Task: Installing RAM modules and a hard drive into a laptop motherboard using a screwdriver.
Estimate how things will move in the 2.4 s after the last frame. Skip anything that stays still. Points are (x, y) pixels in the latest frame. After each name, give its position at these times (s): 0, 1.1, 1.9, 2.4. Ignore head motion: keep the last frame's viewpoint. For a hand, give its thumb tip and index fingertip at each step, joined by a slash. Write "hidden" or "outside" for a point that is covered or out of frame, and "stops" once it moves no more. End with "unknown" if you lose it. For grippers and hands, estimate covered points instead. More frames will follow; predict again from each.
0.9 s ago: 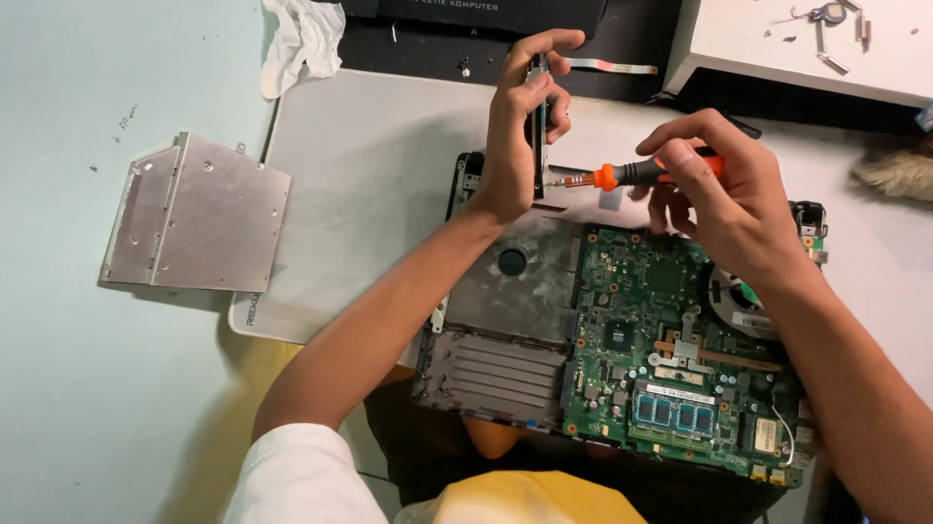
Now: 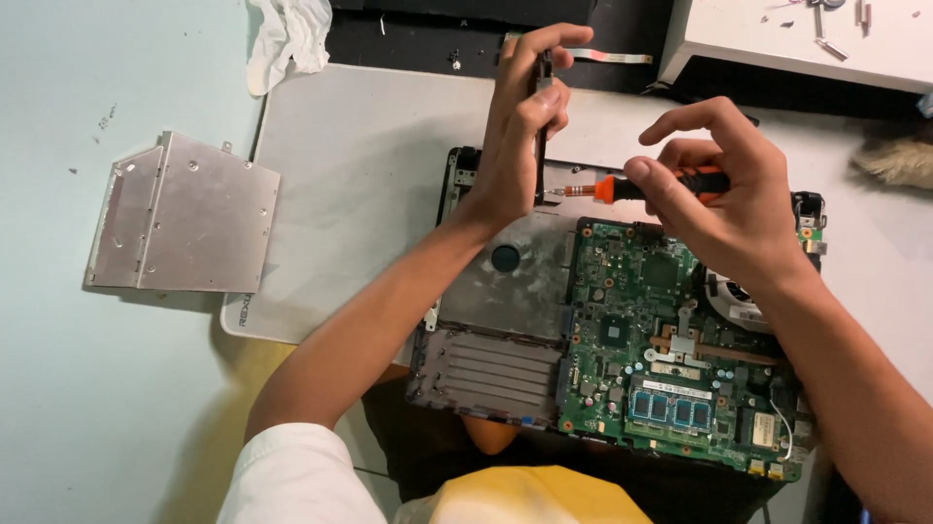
left hand: (552, 98)/(586, 36) (527, 81)/(558, 26) (535, 85)/(569, 31) (538, 85)/(571, 35)
right hand: (636, 172)/(653, 140) (631, 194)/(647, 136) (656, 152)/(641, 149) (627, 209)/(657, 141)

